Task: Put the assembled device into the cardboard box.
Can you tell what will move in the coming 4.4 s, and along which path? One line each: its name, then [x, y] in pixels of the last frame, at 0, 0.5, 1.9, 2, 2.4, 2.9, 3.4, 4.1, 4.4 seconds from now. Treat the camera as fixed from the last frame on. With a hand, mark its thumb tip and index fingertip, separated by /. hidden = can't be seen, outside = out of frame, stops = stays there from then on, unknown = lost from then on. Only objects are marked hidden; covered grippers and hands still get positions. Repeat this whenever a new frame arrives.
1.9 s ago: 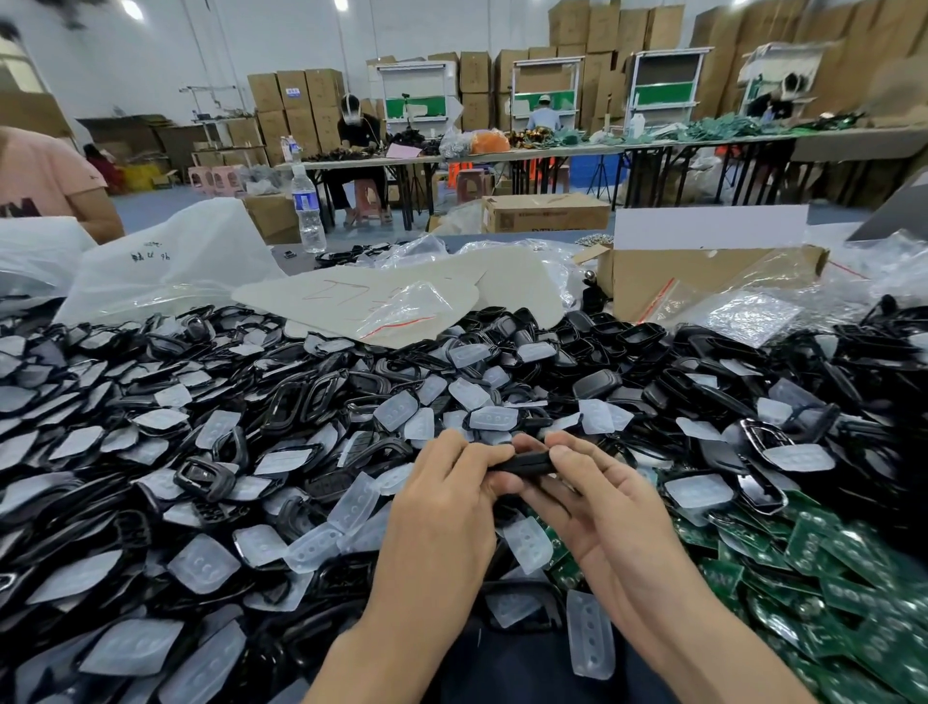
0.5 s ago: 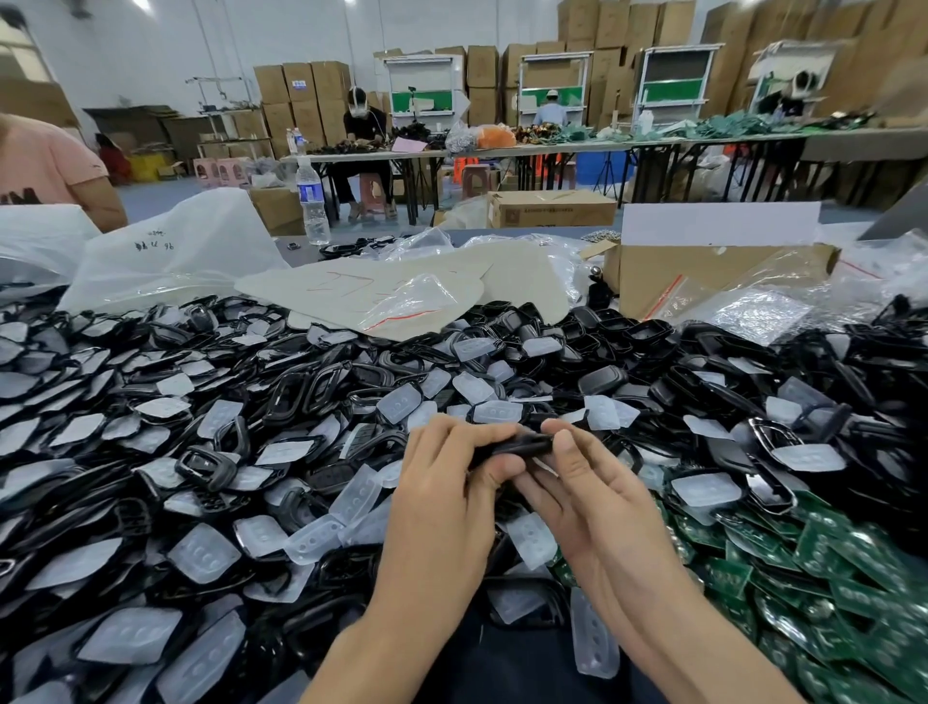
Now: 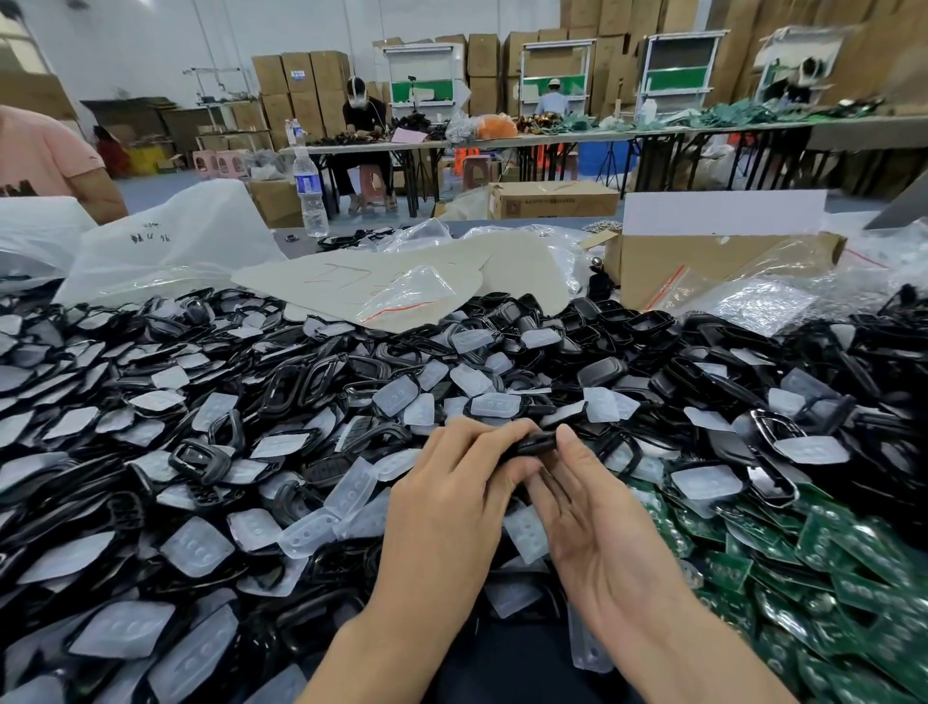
assembled black key fob: [525, 444] [520, 444] [505, 432] [504, 432] [512, 439] [488, 432] [507, 435] [502, 445] [504, 443]
left hand: [529, 449]/[527, 419] [501, 445]/[513, 430] [493, 426]/[510, 423] [495, 421]/[511, 427] [500, 423]/[525, 419] [468, 413]/[514, 423] [478, 445]/[504, 426] [511, 446]/[515, 427] [494, 447]/[509, 431]
right hand: [565, 432]/[527, 425] [560, 437]/[522, 427] [524, 447]/[520, 417] [526, 448]/[518, 421] [531, 449]/[525, 430] [513, 465]/[501, 413] [529, 440]/[504, 409] stops

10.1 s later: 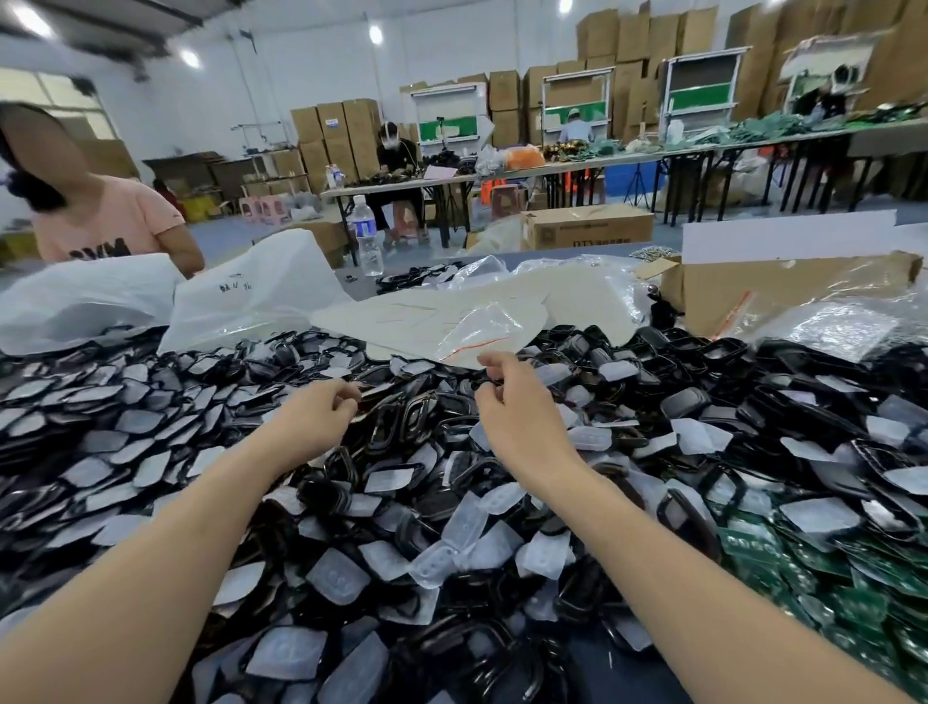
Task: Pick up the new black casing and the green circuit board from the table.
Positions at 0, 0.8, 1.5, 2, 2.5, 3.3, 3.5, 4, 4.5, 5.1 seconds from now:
casing half with transparent cover: hidden hidden hidden hidden [159, 424] [580, 454] [660, 503] [693, 550] [689, 583] [691, 630]
left hand: [349, 399]/[359, 398] [249, 395]/[259, 394] [77, 417]/[83, 422] [123, 408]/[98, 426] [157, 419]/[122, 416] [554, 446]/[555, 442] [638, 503]/[638, 499] [672, 545]/[696, 545] [676, 593]/[697, 586] [698, 640]/[691, 645]
right hand: [485, 379]/[476, 350] [435, 380]/[450, 378] [251, 376]/[257, 364] [261, 377]/[260, 366] [287, 369]/[283, 357] [588, 449]/[567, 446] [676, 502]/[651, 498] [717, 547]/[695, 551] [707, 586]/[687, 587] [717, 633]/[687, 628]

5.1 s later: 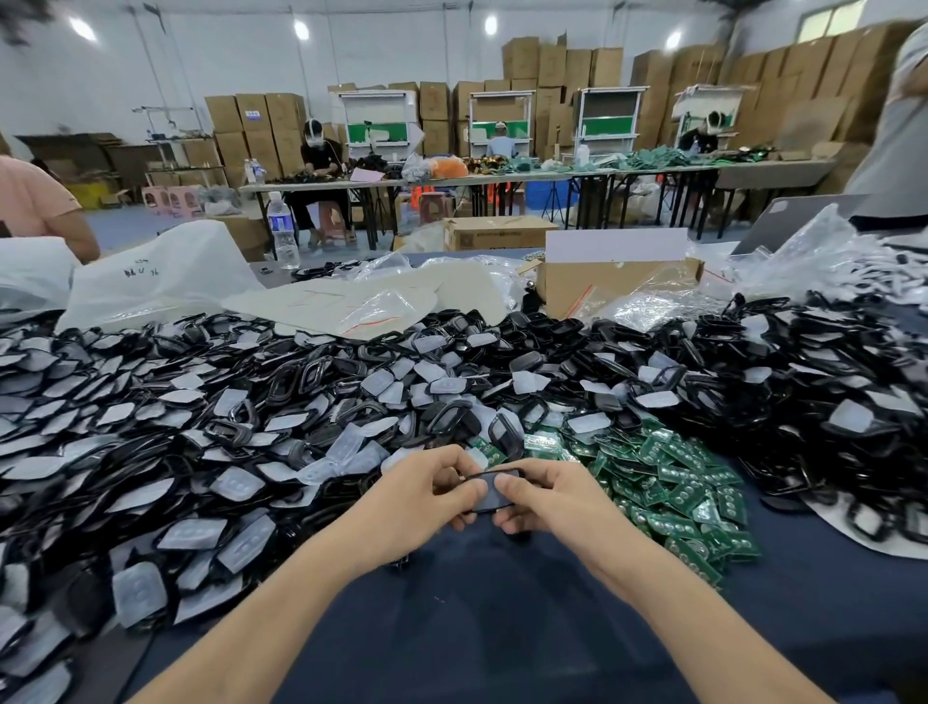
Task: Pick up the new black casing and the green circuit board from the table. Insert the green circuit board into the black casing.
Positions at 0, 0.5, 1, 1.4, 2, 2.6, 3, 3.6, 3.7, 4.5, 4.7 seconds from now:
casing half with transparent cover: [492, 491] [499, 489] [511, 493] [501, 510] [495, 550] stops
black casing: hidden hidden hidden hidden hidden hidden hidden hidden [570, 347] [603, 380] [607, 398]
left hand: [483, 483]/[480, 488] [480, 482]/[507, 477] [473, 481]/[496, 478] [490, 501]/[486, 497] [487, 486]/[477, 502] [557, 389]/[556, 394] [558, 357]/[559, 356] [567, 363]/[570, 348] [564, 356]/[567, 344] [558, 445]/[547, 433] [557, 473]/[555, 437]
right hand: [498, 481]/[482, 482] [505, 483]/[494, 472] [500, 488]/[498, 482] [494, 498]/[491, 497] [577, 400]/[560, 393] [649, 363]/[638, 349] [640, 352]/[633, 340] [657, 348]/[649, 335] [656, 350]/[648, 336] [609, 364]/[590, 369] [621, 374]/[591, 386]

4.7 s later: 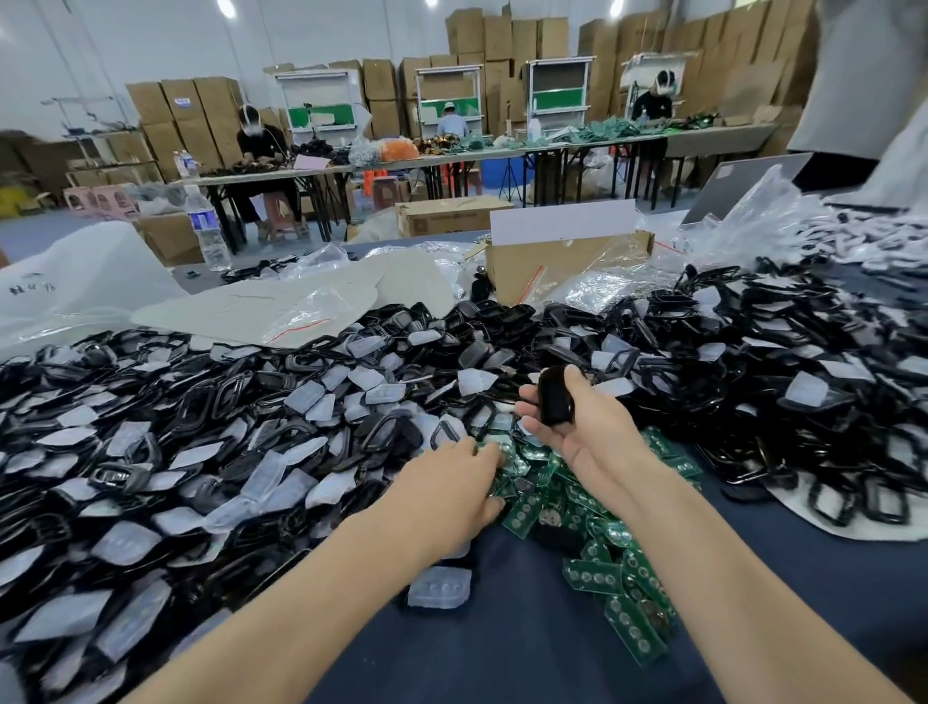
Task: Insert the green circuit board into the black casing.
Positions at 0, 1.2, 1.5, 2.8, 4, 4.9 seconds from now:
black casing: [554, 396] [466, 393] [461, 406] [403, 399] [397, 400] [390, 399]
left hand: [505, 485]/[503, 443] [363, 395]/[374, 377] [375, 397]/[378, 392] [381, 406]/[379, 397] [383, 401]/[374, 390] [382, 399]/[379, 383]
right hand: [567, 368]/[537, 384] [470, 378]/[450, 370] [456, 387]/[438, 392] [398, 422]/[382, 397] [397, 424]/[378, 401] [396, 414]/[378, 416]

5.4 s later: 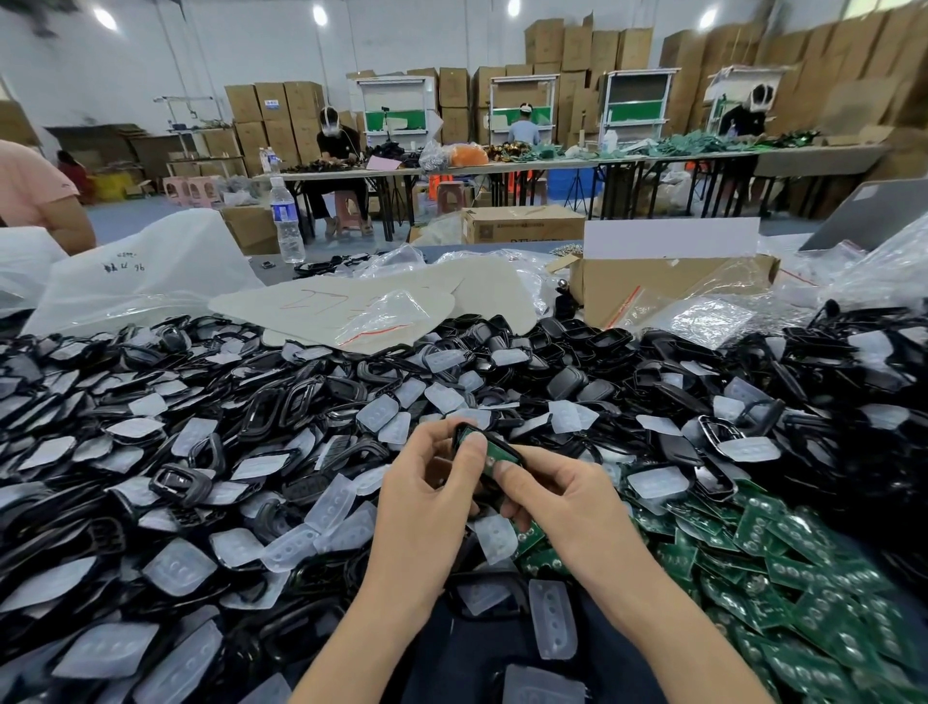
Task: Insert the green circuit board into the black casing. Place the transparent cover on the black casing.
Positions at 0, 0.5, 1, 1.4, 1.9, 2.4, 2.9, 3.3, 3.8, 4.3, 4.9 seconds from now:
casing half with transparent cover: [542, 687] [542, 687] [542, 692] [537, 661] [486, 440] [487, 426] [488, 425] [487, 420] [444, 409] [447, 408] [453, 411]
black casing: [489, 449] [499, 450] [602, 453] [624, 485] [563, 446] [551, 447] [547, 451] [546, 450] [545, 460] [539, 458] [540, 427]
green circuit board: [493, 454] [508, 455] [604, 451] [624, 483] [562, 445] [553, 448] [548, 452] [546, 450] [544, 455] [539, 454] [540, 426]
left hand: [476, 432]/[484, 430] [488, 435]/[491, 438] [549, 689]/[517, 653] [542, 680]/[516, 661] [505, 432]/[517, 432] [506, 434]/[509, 457] [495, 435]/[502, 450] [497, 433]/[502, 439] [447, 408]/[451, 435] [453, 406]/[466, 415] [461, 413]/[469, 418]
right hand: [495, 461]/[479, 452] [497, 459]/[487, 452] [596, 445]/[594, 437] [617, 475]/[606, 436] [523, 417]/[519, 430] [511, 426]/[513, 434] [507, 429]/[509, 442] [506, 421]/[496, 428] [546, 423]/[495, 410] [529, 438]/[515, 417] [515, 425]/[517, 406]

